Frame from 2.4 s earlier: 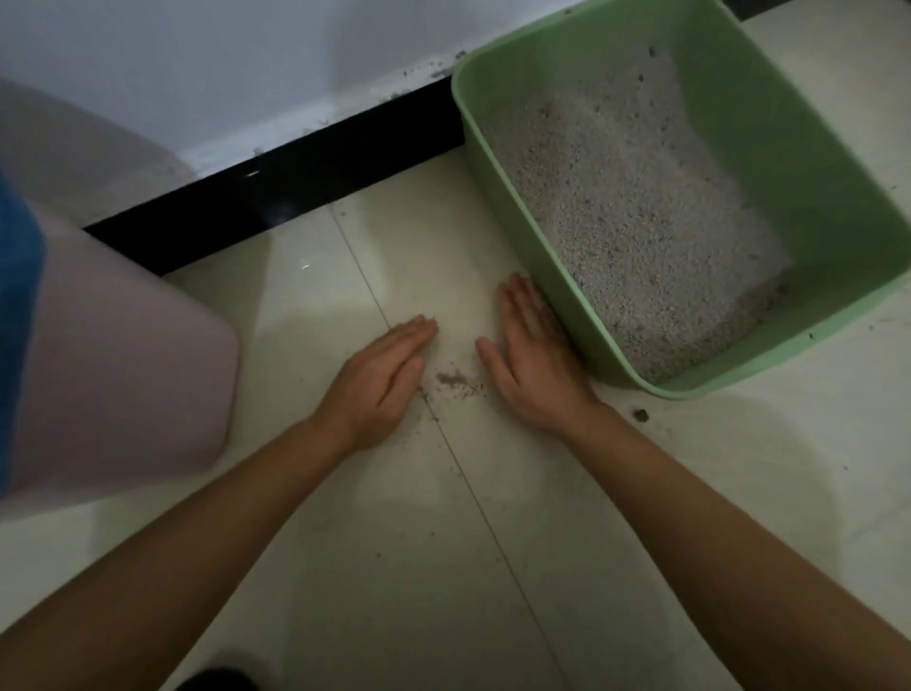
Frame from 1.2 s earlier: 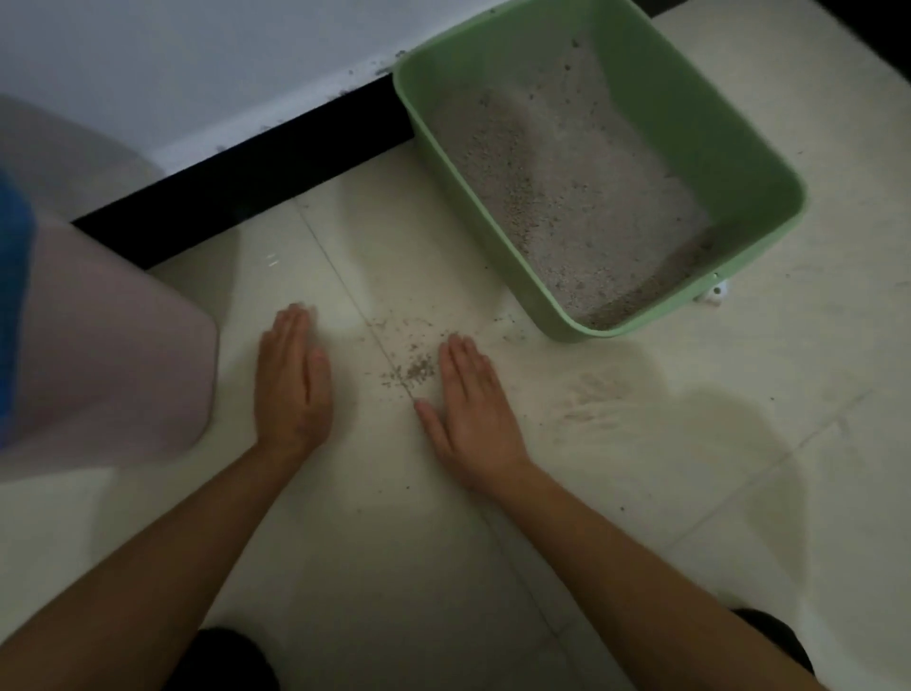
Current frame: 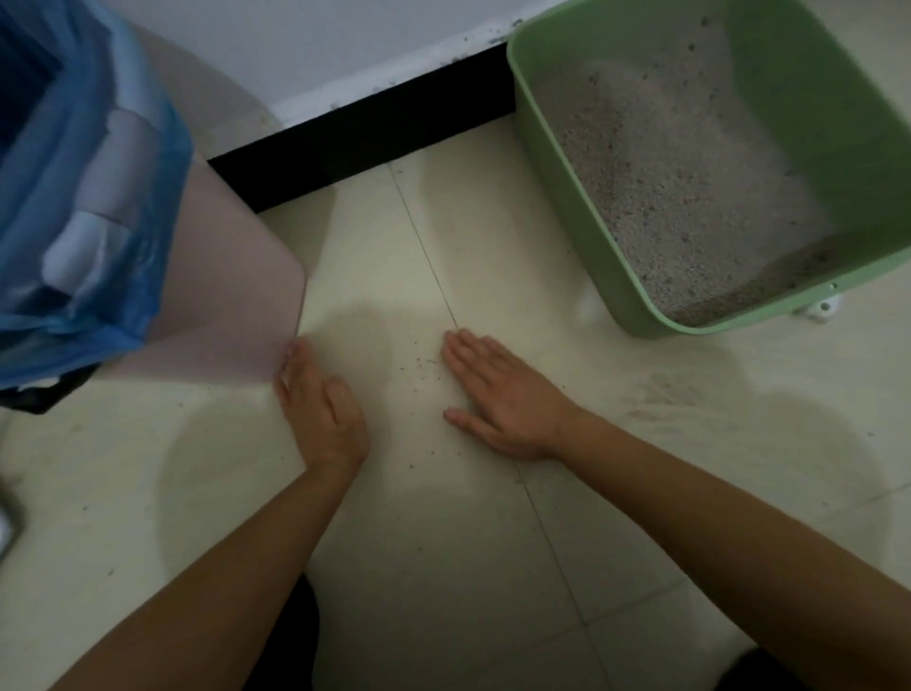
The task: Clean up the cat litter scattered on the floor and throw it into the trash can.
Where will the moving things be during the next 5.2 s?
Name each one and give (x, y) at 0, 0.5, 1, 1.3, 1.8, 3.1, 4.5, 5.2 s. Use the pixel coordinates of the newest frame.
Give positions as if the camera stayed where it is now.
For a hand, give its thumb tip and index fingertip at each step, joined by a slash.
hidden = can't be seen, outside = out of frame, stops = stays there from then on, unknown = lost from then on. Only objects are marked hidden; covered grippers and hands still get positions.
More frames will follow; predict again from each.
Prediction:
loose gray cat litter granules: (427, 365) (498, 373) (485, 373) (485, 373) (486, 375) (492, 369) (475, 397) (475, 397)
left hand: (331, 377)/(302, 345) (490, 387)/(485, 335) (311, 358)/(314, 321) (333, 372)/(332, 333) (383, 372)/(374, 331) (504, 381)/(484, 331) outside outside
right hand: (450, 407)/(449, 343) (518, 434)/(569, 368) (448, 627)/(410, 549) (447, 509)/(424, 435) (484, 399)/(495, 343) (548, 363)/(544, 351) outside outside

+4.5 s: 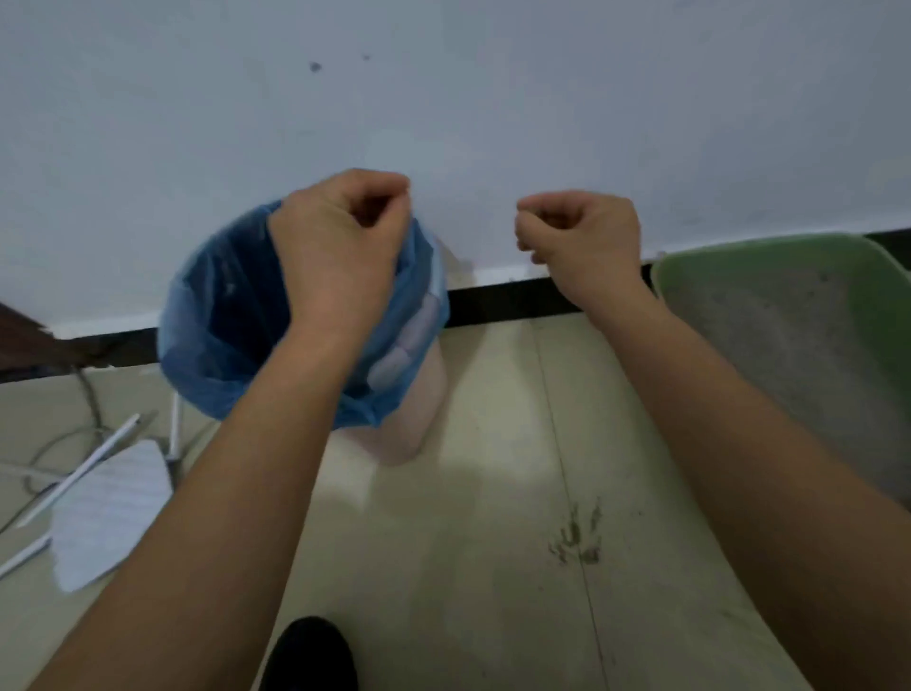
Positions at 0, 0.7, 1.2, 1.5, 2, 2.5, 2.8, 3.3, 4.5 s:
loose gray cat litter granules: (578, 537) (578, 537) (578, 537) (583, 539) (582, 549) (579, 559) (580, 566) (569, 564) (567, 561)
left hand: (404, 190)/(413, 180) (281, 256)/(280, 226) (562, 303)/(561, 273) (542, 498)/(549, 470) (499, 517)/(502, 488) (561, 575)/(533, 506) (572, 581)/(563, 519) (485, 509)/(478, 475) (491, 515)/(490, 482)
right hand: (520, 223)/(516, 212) (370, 242)/(362, 232) (601, 405)/(599, 409) (585, 547)/(611, 477) (554, 560)/(575, 478) (616, 607)/(650, 519) (592, 621)/(621, 532) (573, 572)/(561, 532) (567, 592)/(577, 539)

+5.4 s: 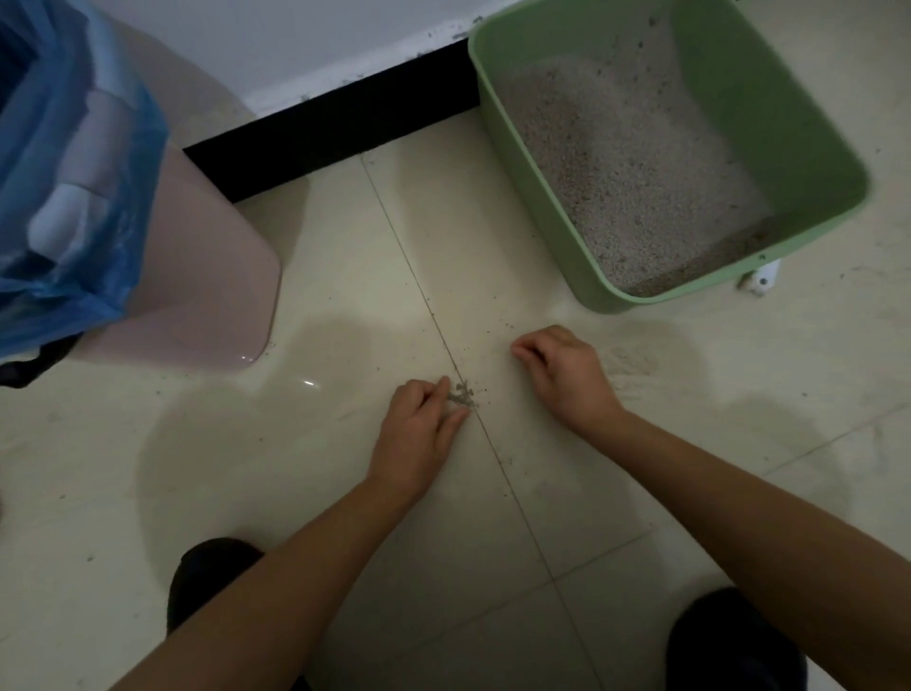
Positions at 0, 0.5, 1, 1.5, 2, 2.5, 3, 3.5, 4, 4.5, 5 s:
loose gray cat litter granules: (461, 395) (469, 398) (444, 402) (444, 402) (444, 402) (453, 400) (470, 403) (457, 408) (453, 405) (467, 406) (480, 405)
left hand: (461, 406)/(443, 385) (448, 431)/(456, 413) outside outside outside (403, 332)/(416, 311) (432, 433)/(451, 394) (384, 392)/(386, 366) (391, 387)/(393, 366) (470, 410)/(457, 391) (457, 424)/(464, 410)
right hand: (520, 351)/(518, 348) (507, 322)/(506, 320) outside outside (205, 41)/(202, 9) (463, 409)/(463, 357) (493, 438)/(504, 361) (461, 425)/(467, 380) (459, 410)/(461, 401) (529, 353)/(530, 353) (516, 346)/(518, 345)

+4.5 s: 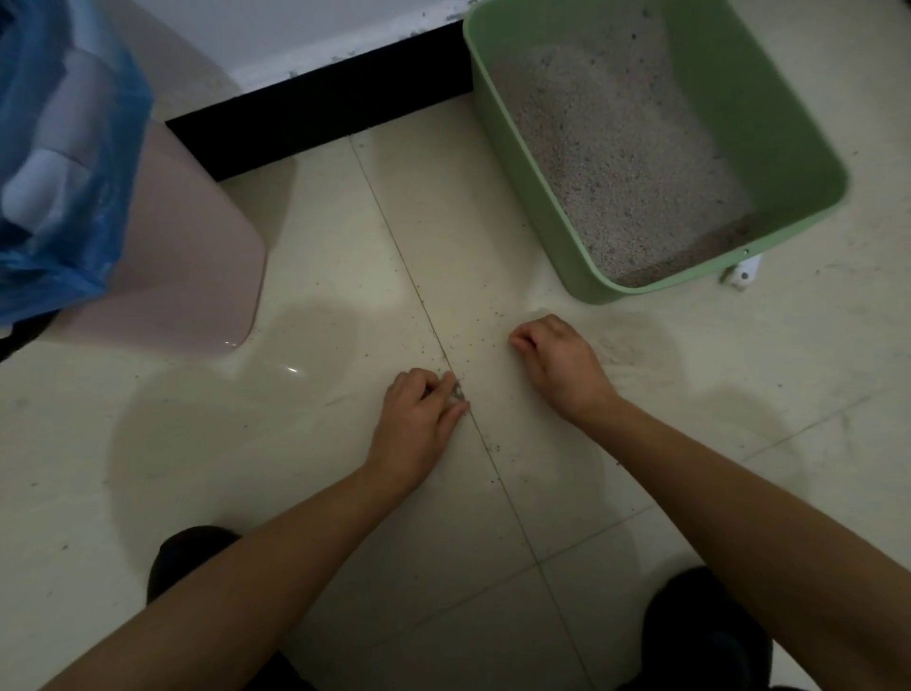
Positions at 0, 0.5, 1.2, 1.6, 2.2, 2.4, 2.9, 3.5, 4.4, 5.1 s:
loose gray cat litter granules: (457, 393) (469, 392) (445, 400) (445, 400) (445, 400) (443, 399) (466, 396) (446, 398) (468, 396) (423, 385)
left hand: (460, 398)/(447, 380) (445, 412)/(453, 399) outside outside (386, 177)/(386, 187) (381, 327)/(384, 328) (440, 436)/(444, 396) (390, 395)/(390, 370) (463, 403)/(454, 386) (399, 376)/(403, 371)
right hand: (519, 342)/(519, 342) (506, 335)/(507, 334) outside outside (470, 338)/(468, 334) (456, 389)/(448, 337) (491, 438)/(488, 376) (454, 403)/(450, 386) (525, 356)/(527, 360) (478, 310)/(483, 307)

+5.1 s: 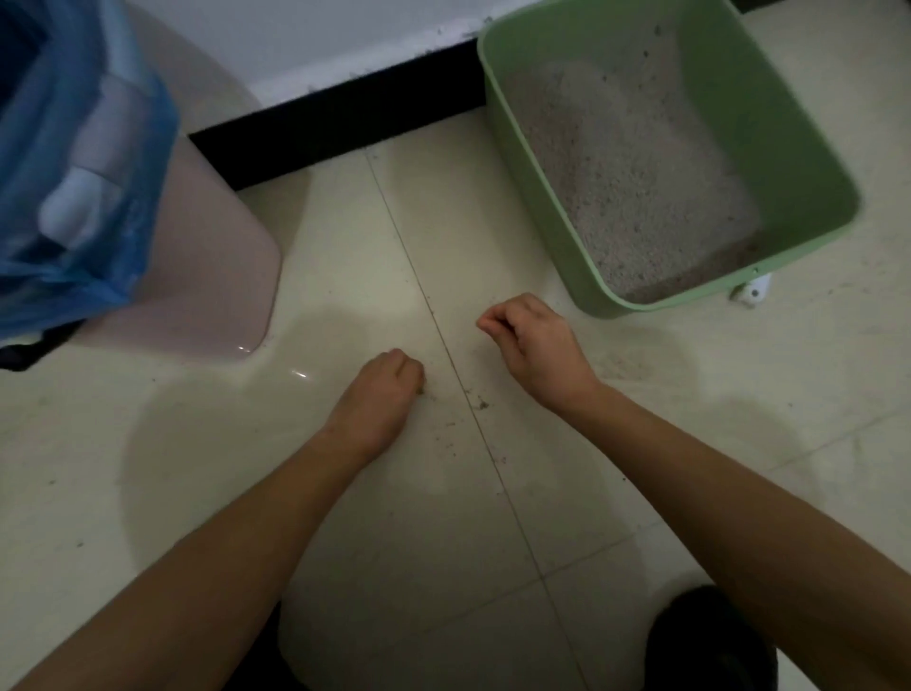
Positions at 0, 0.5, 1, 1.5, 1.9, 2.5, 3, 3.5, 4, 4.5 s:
loose gray cat litter granules: (431, 396) (441, 399) (441, 399) (441, 399) (472, 401) (467, 417) (464, 408) (463, 398) stops
left hand: (408, 386)/(412, 381) outside outside (405, 394)/(389, 359) (468, 454)/(461, 402) (418, 411)/(419, 387) (408, 397)/(411, 374) outside outside outside
right hand: (488, 323)/(493, 321) outside (152, 27)/(140, 13) (493, 419)/(500, 371) (485, 443)/(491, 385) (474, 425)/(473, 401) (468, 409)/(467, 398) (350, 45)/(360, 72) outside/(2, 39) (12, 45)/(8, 36)

